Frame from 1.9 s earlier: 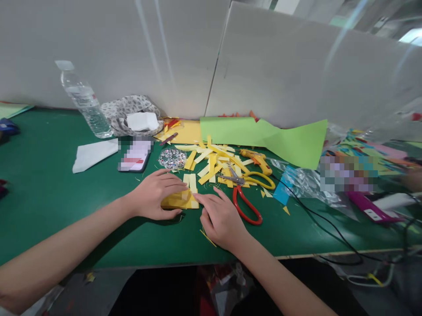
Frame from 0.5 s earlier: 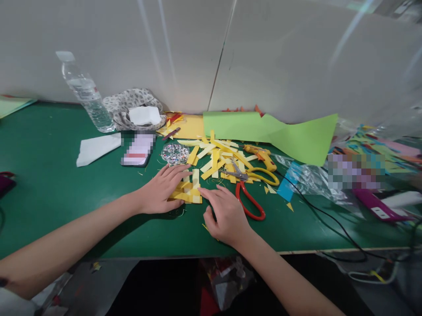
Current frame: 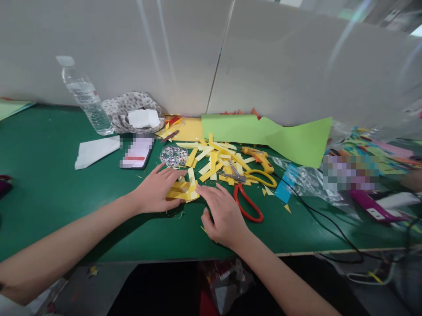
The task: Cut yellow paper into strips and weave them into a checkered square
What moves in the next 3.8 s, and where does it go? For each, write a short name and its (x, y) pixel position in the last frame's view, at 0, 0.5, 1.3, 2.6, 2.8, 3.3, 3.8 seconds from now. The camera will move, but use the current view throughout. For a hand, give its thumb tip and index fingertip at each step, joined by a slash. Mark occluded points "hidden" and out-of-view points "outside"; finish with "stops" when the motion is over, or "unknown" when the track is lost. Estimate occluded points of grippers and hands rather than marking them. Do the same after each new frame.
left hand: (182, 199)/(187, 175) (181, 196)/(189, 175) (186, 207)/(193, 184) (188, 206)/(194, 183) (189, 205)/(193, 184) (188, 203)/(192, 191) (189, 207)/(192, 191)
right hand: (209, 209)/(195, 191) (199, 203)/(193, 190) (196, 206)/(193, 202) (199, 206)/(193, 183) (207, 202)/(200, 179) (210, 204)/(201, 184) (215, 210)/(204, 198)

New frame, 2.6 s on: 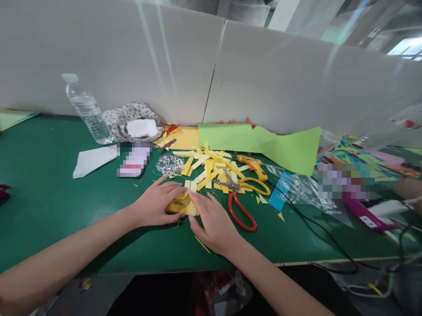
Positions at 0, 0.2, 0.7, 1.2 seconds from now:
right hand: (193, 216)/(187, 192) (200, 211)/(194, 188) (204, 213)/(195, 193) (207, 220)/(197, 207)

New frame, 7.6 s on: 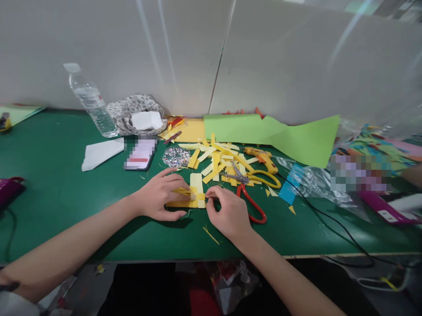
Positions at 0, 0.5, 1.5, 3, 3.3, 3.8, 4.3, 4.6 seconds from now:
woven yellow paper piece: (191, 196) (191, 196) (192, 193) (192, 192) (193, 192) (195, 196) (201, 196) (202, 196)
long pale yellow paper strip: hidden hidden hidden hidden hidden hidden (239, 162) (273, 157)
left hand: (185, 212)/(190, 203) (185, 212)/(191, 203) (182, 217)/(187, 213) (182, 215)/(190, 210) (183, 204)/(191, 199) (189, 206)/(196, 195) (192, 206)/(203, 195) (188, 199)/(198, 193)
right hand: (213, 199)/(207, 197) (212, 199)/(207, 197) (213, 201)/(207, 201) (213, 205)/(207, 209) (231, 186)/(225, 186) (208, 181)/(210, 176) (250, 157)/(249, 155) (279, 152)/(276, 148)

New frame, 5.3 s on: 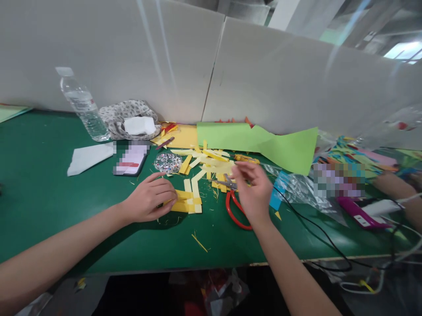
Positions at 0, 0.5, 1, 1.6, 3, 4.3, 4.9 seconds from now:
woven yellow paper piece: (187, 201) (187, 202) (174, 202) (174, 202) (181, 198) (176, 202) (176, 202)
long pale yellow paper strip: (225, 169) (216, 173) (176, 187) (172, 188) (158, 166) stops
left hand: (172, 200)/(178, 200) (177, 197)/(181, 200) (177, 189)/(176, 194) (179, 192)/(178, 194) (166, 171)/(164, 164) stops
right hand: (234, 170)/(235, 167) (226, 175)/(227, 172) (187, 210)/(181, 198) (179, 204)/(186, 196) (186, 196)/(187, 182) (171, 208)/(177, 203) (173, 209)/(178, 204)

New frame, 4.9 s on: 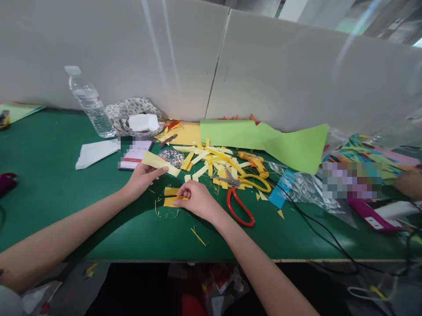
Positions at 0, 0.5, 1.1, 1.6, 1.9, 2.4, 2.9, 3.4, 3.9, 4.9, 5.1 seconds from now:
long pale yellow paper strip: (161, 163) (161, 164) (160, 164) (160, 166) (164, 202) (172, 209) (175, 182) (174, 173) (159, 163) (167, 175) (168, 184)
left hand: (168, 169)/(166, 162) (168, 169)/(166, 163) (168, 169)/(166, 163) (167, 172)/(165, 166) (172, 203)/(171, 204) (176, 212)/(178, 212) (176, 191)/(175, 173) (176, 182)/(175, 182) (164, 168)/(163, 169) (176, 177)/(177, 177) (173, 174)/(174, 179)
right hand: (174, 204)/(179, 199) (176, 198)/(180, 198) (172, 197)/(181, 197) (182, 191)/(187, 189) (183, 192)/(186, 184) (194, 192)/(192, 186) (196, 195)/(187, 198) stops

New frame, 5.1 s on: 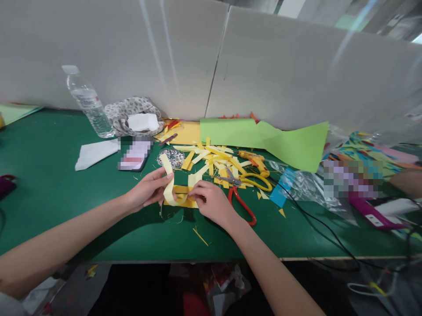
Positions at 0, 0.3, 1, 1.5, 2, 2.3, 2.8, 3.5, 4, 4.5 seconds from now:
woven yellow paper piece: (184, 197) (185, 197) (188, 196) (189, 197) (185, 193) (182, 193) (181, 192) (185, 188) (193, 190) (189, 197)
long pale yellow paper strip: (169, 184) (170, 213) (177, 220) (182, 223) (182, 224) (181, 224) (185, 219) (177, 206) (191, 188) (188, 192)
left hand: (174, 174)/(175, 179) (180, 186)/(177, 190) (179, 196)/(178, 194) (181, 208)/(189, 191) (181, 205)/(186, 183) (179, 207)/(188, 180) (170, 207)/(188, 182) (175, 188)/(181, 184) (175, 181)/(179, 162) (178, 189)/(183, 184)
right hand: (198, 195)/(187, 199) (197, 194)/(187, 198) (194, 195)/(196, 194) (193, 194)/(195, 195) (194, 190)/(189, 181) (187, 205)/(185, 195) (198, 205)/(187, 207) (189, 197)/(188, 182) (201, 184)/(206, 177) (203, 194)/(202, 179)

